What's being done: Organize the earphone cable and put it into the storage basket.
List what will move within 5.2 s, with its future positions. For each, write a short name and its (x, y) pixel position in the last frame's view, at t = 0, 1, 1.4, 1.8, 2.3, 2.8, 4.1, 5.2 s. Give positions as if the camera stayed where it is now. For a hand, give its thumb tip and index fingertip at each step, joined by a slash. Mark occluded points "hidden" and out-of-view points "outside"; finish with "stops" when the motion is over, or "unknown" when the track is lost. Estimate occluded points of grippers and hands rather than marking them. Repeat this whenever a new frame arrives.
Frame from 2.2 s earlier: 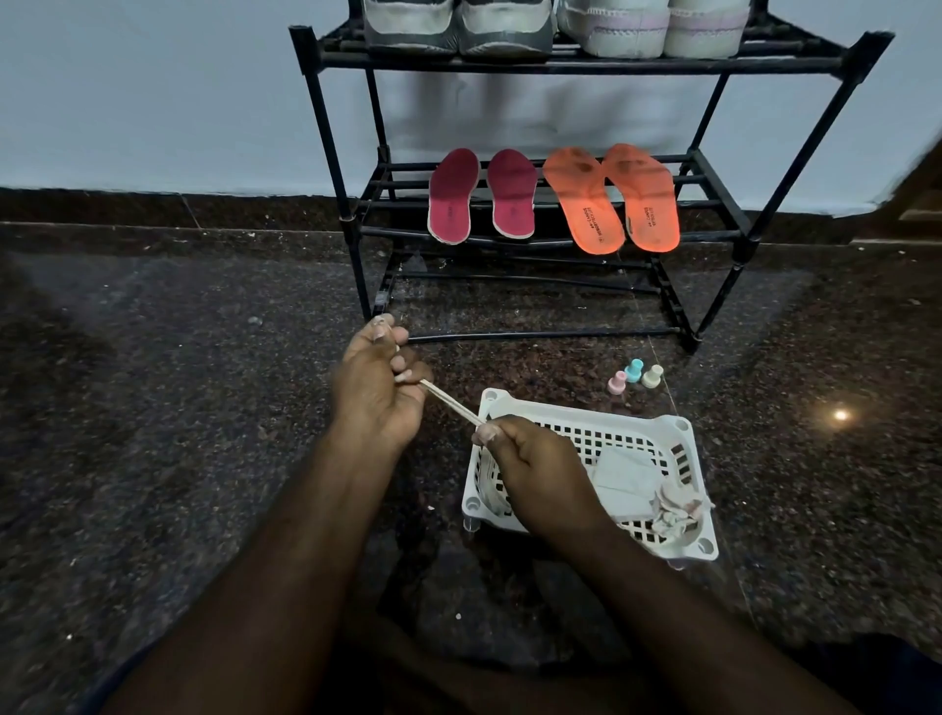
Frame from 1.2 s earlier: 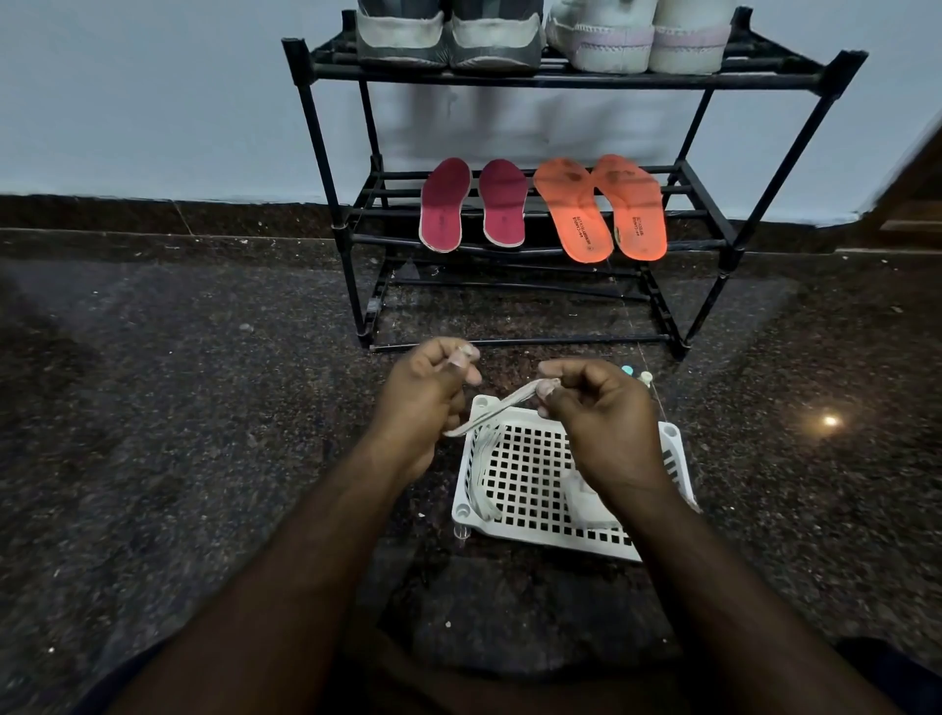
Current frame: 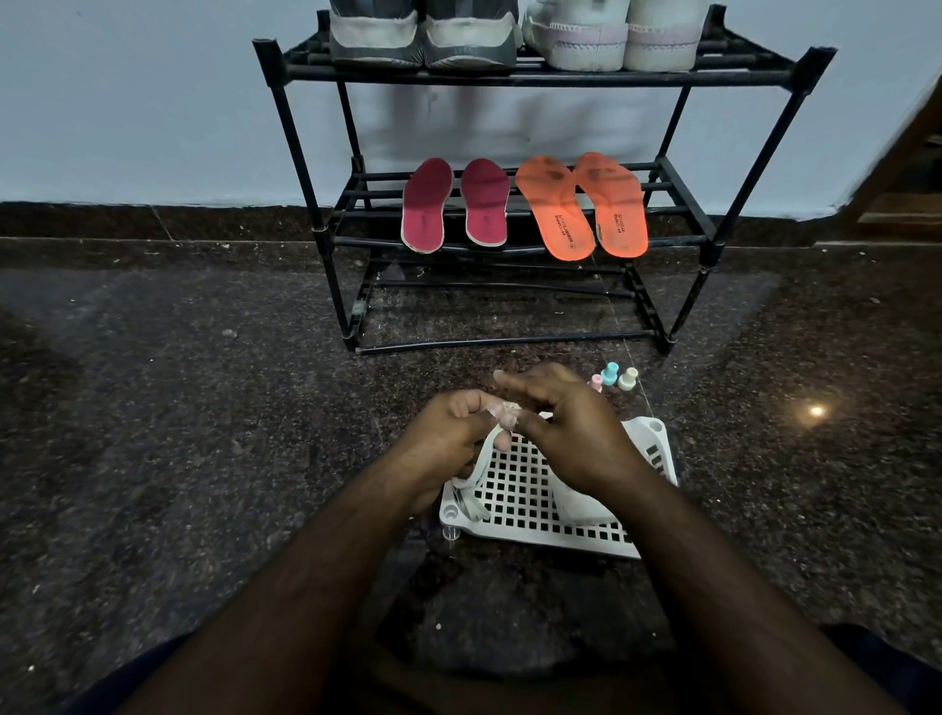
white earphone cable: (495, 435) (518, 416) (511, 419) (507, 419) (530, 408) (505, 461) (498, 487) (516, 464)
left hand: (506, 407)/(514, 420) (502, 414)/(511, 448) (492, 421)/(505, 449) (488, 416)/(498, 438) (453, 413)/(458, 420) (458, 434)/(460, 441) (458, 436)/(454, 445) (465, 448)/(445, 420)
right hand: (500, 411)/(493, 377) (510, 428)/(500, 373) (528, 417)/(527, 403) (528, 421)/(525, 407) (558, 407)/(551, 400) (511, 499)/(506, 494) (507, 445)/(507, 436) (643, 437)/(654, 430)

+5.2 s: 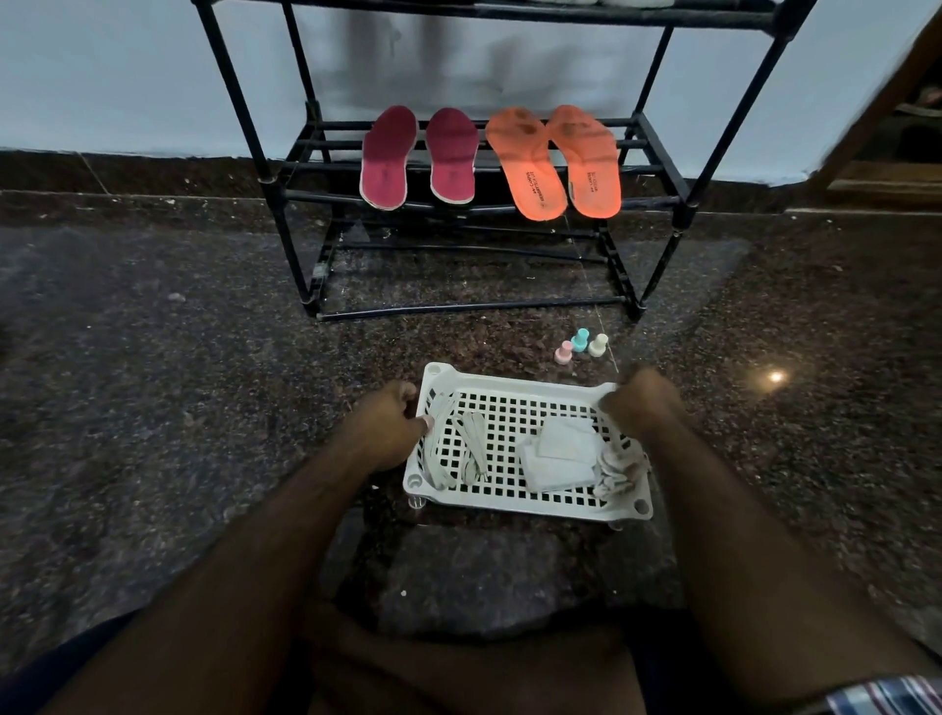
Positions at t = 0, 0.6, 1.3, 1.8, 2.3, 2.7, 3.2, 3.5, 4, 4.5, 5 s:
crumpled white cloth: (618, 467) (616, 474) (626, 468) (632, 465) (576, 451) (577, 454) (566, 454) (559, 457) stops
flat folded white cloth: (561, 454) (571, 459) (586, 462) (577, 457) (572, 473) (573, 475) (563, 473) (556, 472) (556, 474) stops
left hand: (430, 416)/(410, 389) (537, 444)/(544, 402) (534, 444)/(546, 433) (548, 453)/(547, 407) (524, 428)/(536, 411) (541, 448)/(537, 422) (536, 449)/(526, 435) (532, 453)/(529, 425) (536, 450)/(542, 426) (531, 455)/(536, 429) (540, 461)/(530, 432)
right hand: (611, 403)/(622, 396) (610, 478)/(590, 430) (606, 475)/(589, 423) (619, 468)/(611, 440) (562, 454)/(557, 431) (582, 450)/(573, 428) (589, 442)/(572, 442) (563, 460)/(562, 455) (563, 460)/(571, 445) (578, 465)/(579, 427) (581, 509)/(572, 440)

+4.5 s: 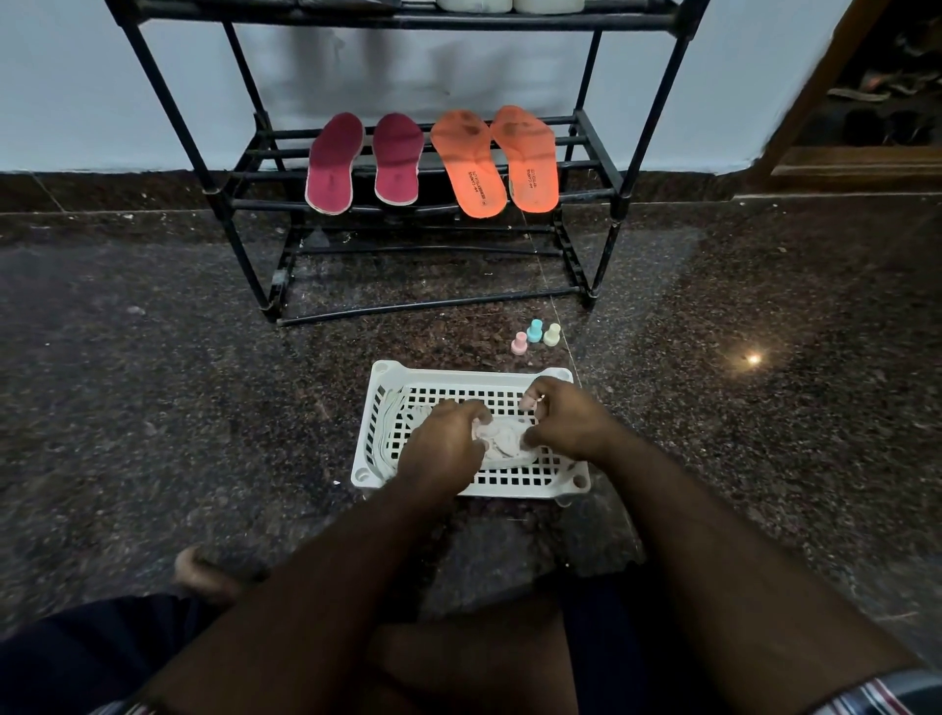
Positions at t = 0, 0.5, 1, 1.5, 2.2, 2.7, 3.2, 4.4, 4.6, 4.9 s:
crumpled white cloth: (503, 438) (507, 443) (530, 461) (534, 462) (535, 451) stops
flat folded white cloth: (503, 456) (505, 462) (530, 479) (534, 480) (532, 460) stops
small pink bottle: (520, 343) (520, 343) (520, 343) (520, 343) (520, 343) (528, 348) (514, 340) (508, 387) stops
small turquoise bottle: (534, 332) (534, 332) (534, 332) (534, 332) (535, 331) (550, 327) (555, 323) (530, 384) stops
small cream bottle: (552, 335) (552, 335) (552, 335) (552, 335) (555, 338) (558, 341) (562, 340) (548, 386) stops
left hand: (483, 441)/(486, 416) (491, 446)/(482, 420) (505, 465)/(505, 437) (503, 455)/(504, 430) (509, 345)/(509, 329) (530, 352)/(534, 330) (515, 341)/(512, 334) (494, 400)/(495, 382) (479, 395)/(480, 371) (373, 404)/(371, 404)
right hand: (525, 447)/(525, 411) (528, 487)/(521, 425) (544, 468)/(538, 442) (571, 459)/(543, 426) (541, 340)/(528, 323) (552, 333)/(543, 325) (555, 336)/(555, 319) (553, 396)/(532, 366) (555, 395)/(531, 369) (586, 427)/(598, 425)

